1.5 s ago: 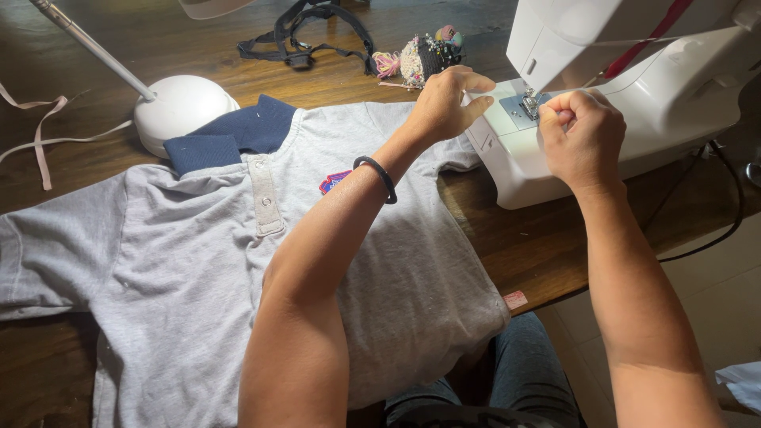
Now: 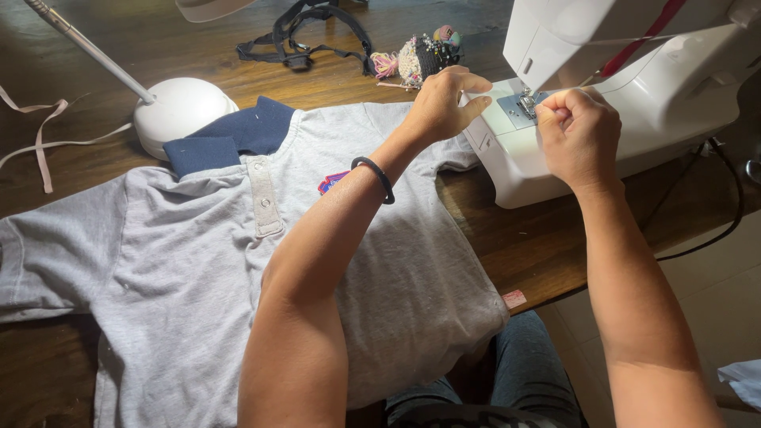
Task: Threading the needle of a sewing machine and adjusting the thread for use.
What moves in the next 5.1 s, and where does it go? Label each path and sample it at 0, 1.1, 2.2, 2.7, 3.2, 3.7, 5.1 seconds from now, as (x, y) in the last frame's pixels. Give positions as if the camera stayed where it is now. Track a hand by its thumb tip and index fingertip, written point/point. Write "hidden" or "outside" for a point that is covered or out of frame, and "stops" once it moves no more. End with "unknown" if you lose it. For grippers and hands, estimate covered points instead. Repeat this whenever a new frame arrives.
left hand: (488, 100)/(490, 91) (489, 100)/(491, 91) (489, 100)/(491, 91) (489, 100)/(490, 91) (489, 100)/(490, 91) (458, 93)/(456, 71) (526, 102)/(529, 95)
right hand: (546, 108)/(548, 112) (552, 109)/(550, 115) (548, 108)/(549, 114) (547, 108)/(548, 113) (552, 109)/(551, 114) (547, 107)/(547, 119) (562, 108)/(556, 112)

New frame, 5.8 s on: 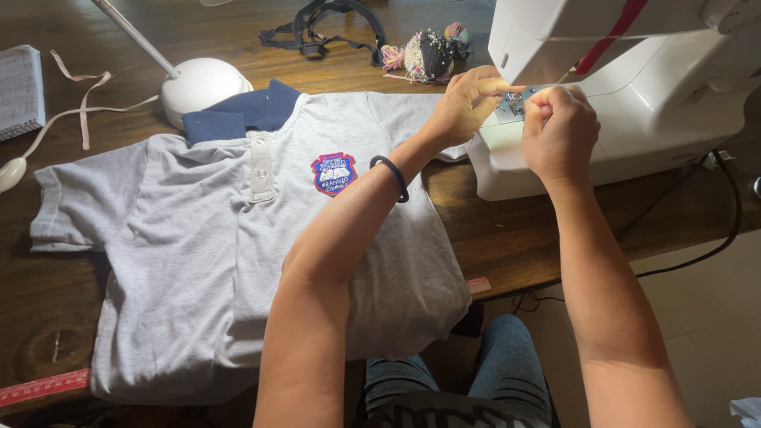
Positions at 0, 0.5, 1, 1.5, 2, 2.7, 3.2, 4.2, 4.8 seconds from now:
left hand: (498, 96)/(524, 89) (498, 96)/(524, 89) (498, 97)/(525, 90) (498, 97)/(526, 90) (498, 97)/(525, 90) (499, 97)/(525, 90) (497, 97)/(526, 91) (522, 94)/(511, 94) (518, 96)/(521, 94)

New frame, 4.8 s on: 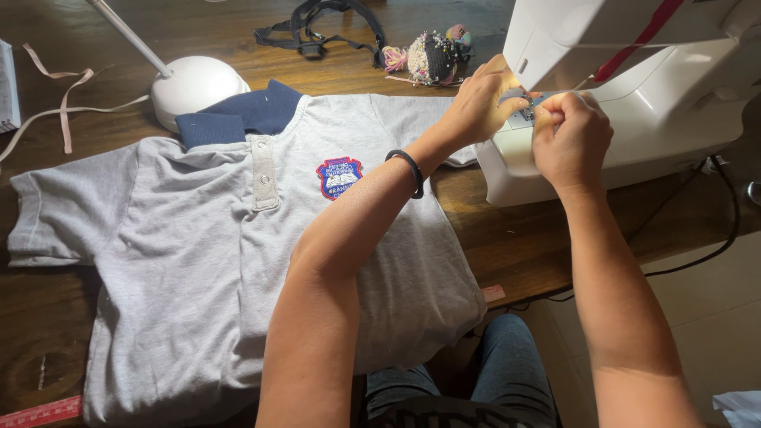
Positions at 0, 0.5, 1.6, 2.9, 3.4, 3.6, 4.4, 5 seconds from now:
left hand: (526, 101)/(529, 99) (525, 102)/(526, 100) (524, 103)/(536, 93) (526, 102)/(520, 98) (526, 102)/(527, 98) (525, 101)/(536, 97) (535, 98)/(503, 106) (533, 98)/(503, 108)

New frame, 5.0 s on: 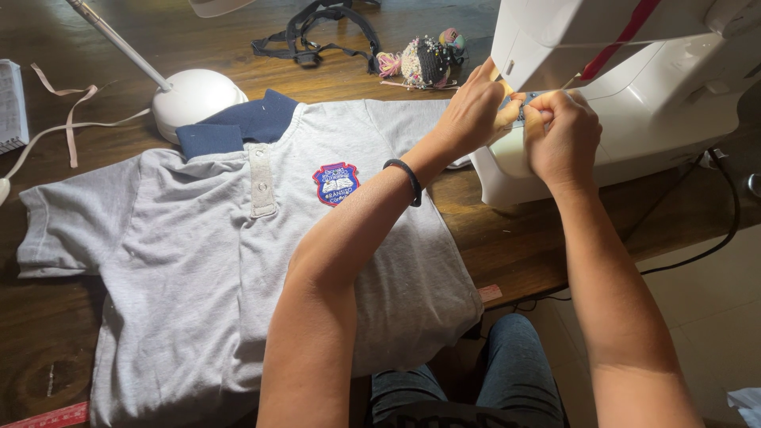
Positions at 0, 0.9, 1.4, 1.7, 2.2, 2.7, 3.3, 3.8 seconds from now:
left hand: (523, 99)/(494, 109) (508, 99)/(506, 101) (518, 104)/(517, 100) (514, 101)/(515, 98) (515, 103)/(514, 105) (504, 108)/(507, 99) (499, 101)/(502, 89) (499, 104)/(496, 90)
right hand: (537, 112)/(534, 114) (541, 112)/(537, 116) (526, 109)/(528, 110) (506, 114)/(522, 97) (514, 108)/(519, 103) (538, 109)/(539, 111) stops

